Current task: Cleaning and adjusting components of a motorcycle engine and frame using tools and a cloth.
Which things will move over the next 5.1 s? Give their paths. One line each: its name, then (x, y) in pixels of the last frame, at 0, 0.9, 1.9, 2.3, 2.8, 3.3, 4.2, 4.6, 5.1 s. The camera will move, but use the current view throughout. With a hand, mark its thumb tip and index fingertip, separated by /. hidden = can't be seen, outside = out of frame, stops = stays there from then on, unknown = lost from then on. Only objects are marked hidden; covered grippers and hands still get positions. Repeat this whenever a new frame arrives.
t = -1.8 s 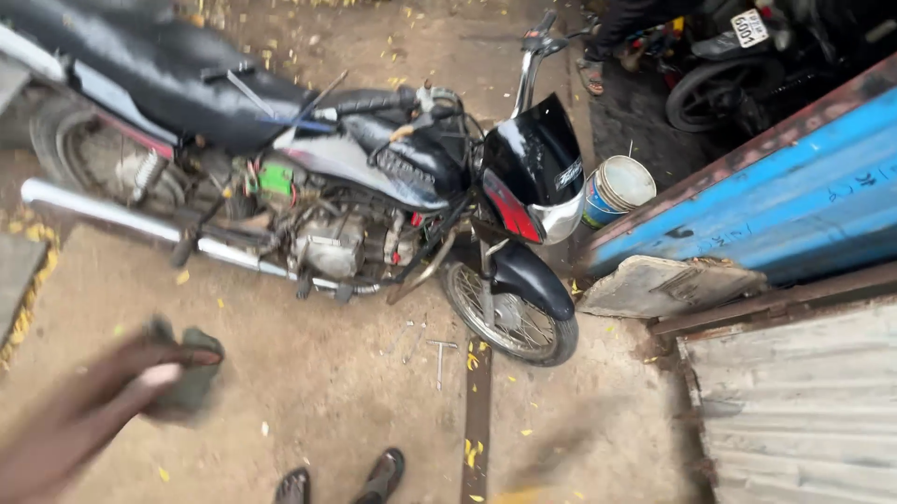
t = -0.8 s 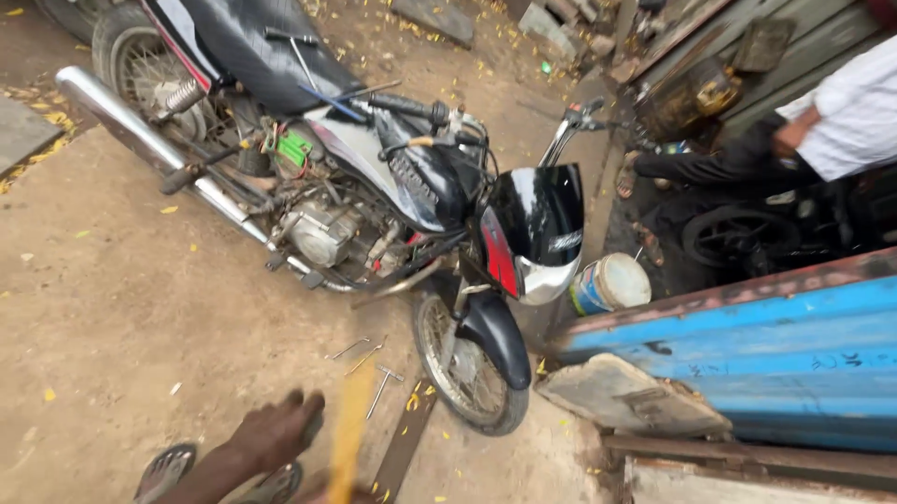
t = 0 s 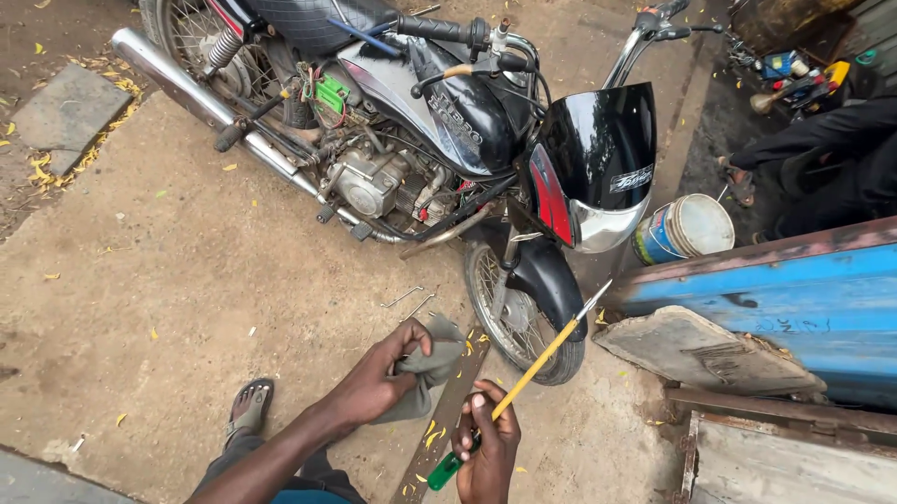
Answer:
grey-green cloth: (425, 367) (440, 379) (429, 355) (454, 388) (407, 372) (415, 359) (426, 368) (448, 414) (450, 407)
long yellow screwdriver with green handle: (521, 382) (511, 373) (493, 352) (523, 354) (497, 350) (481, 303) (527, 349) (563, 339) (533, 335)
left hand: (412, 385)/(426, 353) (418, 385)/(438, 362) (432, 341)/(432, 301) (396, 326)/(388, 311) (424, 381)/(439, 366) (434, 362)/(435, 354) (429, 379)/(438, 379) (467, 432)/(472, 415) (461, 420)/(466, 403)
right hand: (480, 397)/(477, 382) (472, 393)/(479, 390) (456, 373)/(458, 374) (478, 372)/(482, 363) (450, 379)/(454, 363) (440, 346)/(444, 335) (502, 365)/(505, 341) (537, 354)/(515, 339) (488, 367)/(467, 370)

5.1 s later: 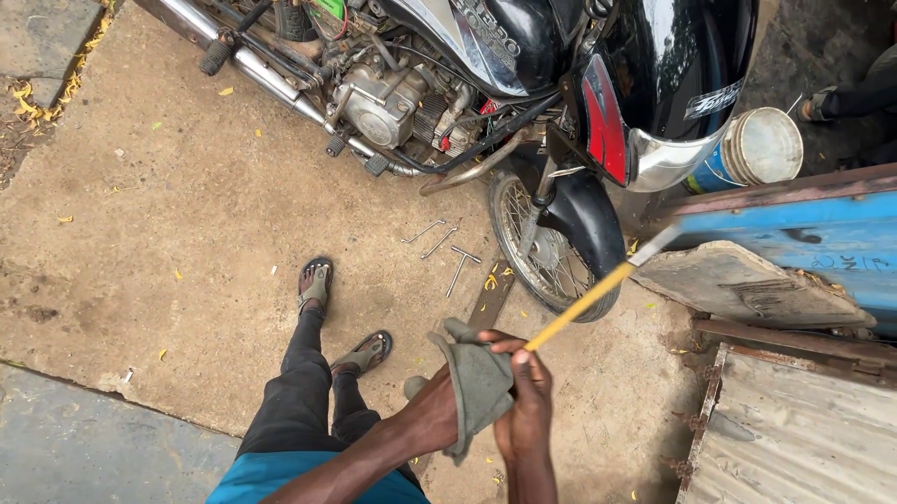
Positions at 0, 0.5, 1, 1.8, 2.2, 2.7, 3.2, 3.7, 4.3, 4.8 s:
grey-green cloth: (476, 388) (458, 380) (463, 393) (455, 382) (461, 360) (454, 386) (457, 374) (454, 380) (466, 383) (474, 387)
long yellow screwdriver with green handle: (575, 311) (538, 287) (546, 336) (582, 355) (570, 373) (578, 403) (559, 403) (558, 405) (611, 386) (568, 373)
left hand: (490, 404)/(495, 383) (473, 391)/(476, 372) (494, 380)/(481, 400) (476, 409)/(479, 373) (437, 397)/(450, 391) (464, 436)/(471, 392) (441, 406)/(452, 395) (425, 395)/(436, 394) (483, 395)/(487, 375) (489, 432)/(496, 391)
right hand: (522, 350)/(497, 351) (487, 385)/(473, 380) (522, 357)/(515, 345) (548, 363)/(553, 353) (547, 375)/(549, 369) (705, 426)/(694, 369) (701, 419)/(689, 413) (690, 420)/(661, 414) (556, 388)/(547, 367) (533, 397)/(543, 380)

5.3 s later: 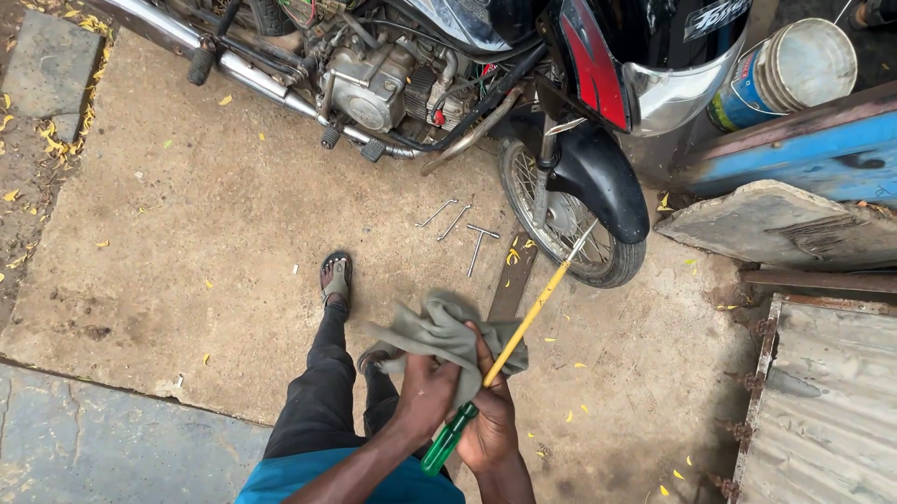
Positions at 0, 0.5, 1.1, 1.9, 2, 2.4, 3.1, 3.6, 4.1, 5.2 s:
grey-green cloth: (448, 340) (414, 296) (369, 291) (267, 207) (234, 187) (160, 139) (284, 175) (357, 182) (379, 192) hidden
long yellow screwdriver with green handle: (509, 350) (462, 381) (393, 384) (239, 290) (180, 258) (46, 181) (358, 183) (416, 189) (431, 192) (401, 237)
left hand: (461, 357)/(467, 339) (425, 317)/(436, 327) (366, 285)/(374, 288) (249, 203)/(249, 198) (218, 168)/(217, 172) (157, 130)/(169, 147) (270, 167)/(284, 182) (358, 206)/(359, 187) (382, 216)/(391, 194) unknown
right hand: (468, 389)/(471, 327) (441, 402)/(430, 392) (420, 438)/(428, 403) (318, 385)/(327, 361) (290, 374)/(292, 356) (208, 336)/(209, 327) (364, 281)/(374, 271) (409, 260)/(426, 253) (432, 265)/(449, 256) (423, 279)/(433, 274)

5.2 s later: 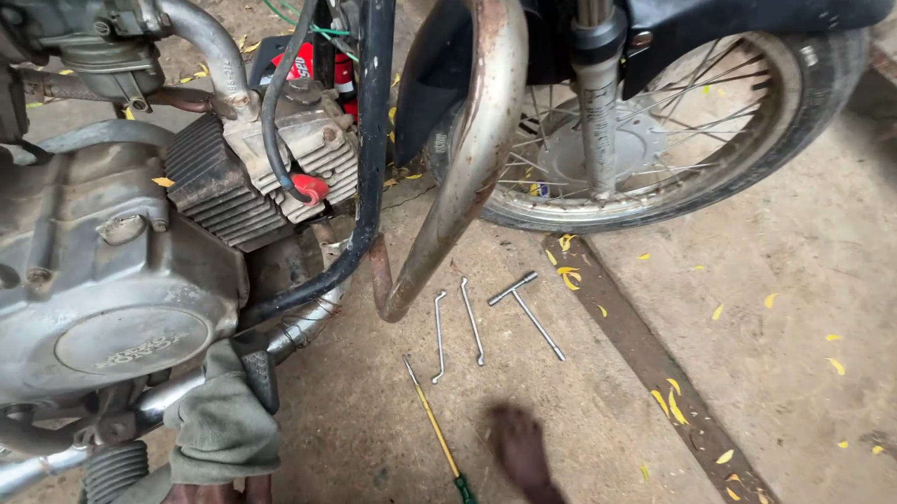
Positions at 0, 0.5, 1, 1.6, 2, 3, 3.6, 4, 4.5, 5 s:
grey-green cloth: hidden (204, 462) (232, 429) (267, 411) (263, 422) (278, 405) (261, 411) (265, 411) (257, 413) (275, 403)
T-handle socket wrench: (530, 311) (484, 322) (470, 344) (468, 359) stops
offset ring spanner: (472, 322) (472, 322) (472, 322) (425, 325) (411, 330) (364, 347) stops
red spark plug cap with lead: (308, 188) (308, 188) (308, 188) (308, 188) (308, 188) (281, 197) (302, 197) (299, 203) (291, 206) (249, 228)
right hand: (494, 437)/(496, 413) (479, 356)/(487, 332) (481, 361)/(476, 355) (436, 373)/(428, 366) (283, 312)/(281, 242) (344, 207)/(342, 193) (344, 198)/(353, 181) (344, 208)/(348, 190) (341, 201)/(350, 185) (328, 257)/(336, 205)

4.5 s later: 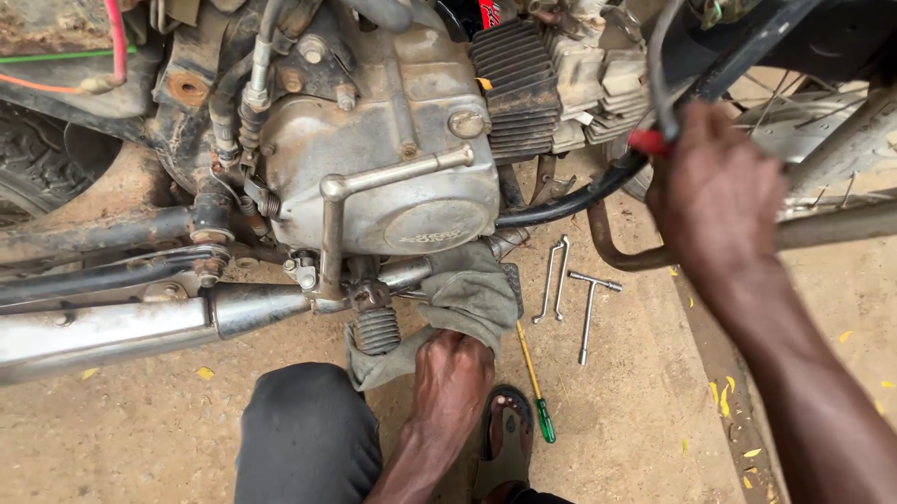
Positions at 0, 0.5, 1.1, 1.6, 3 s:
grey-green cloth: (462, 301) (467, 297) (523, 401) (463, 383) (428, 157)
red spark plug cap with lead: (648, 141) (629, 154) stops
left hand: (474, 356)/(480, 345) (472, 343)/(478, 330) (531, 449)/(539, 398) (523, 422)/(509, 369) (322, 232)/(324, 220)
right hand: (666, 148)/(684, 136) (666, 204)/(689, 156) (540, 344)/(541, 353) (570, 334)/(543, 300) (349, 98)/(356, 74)

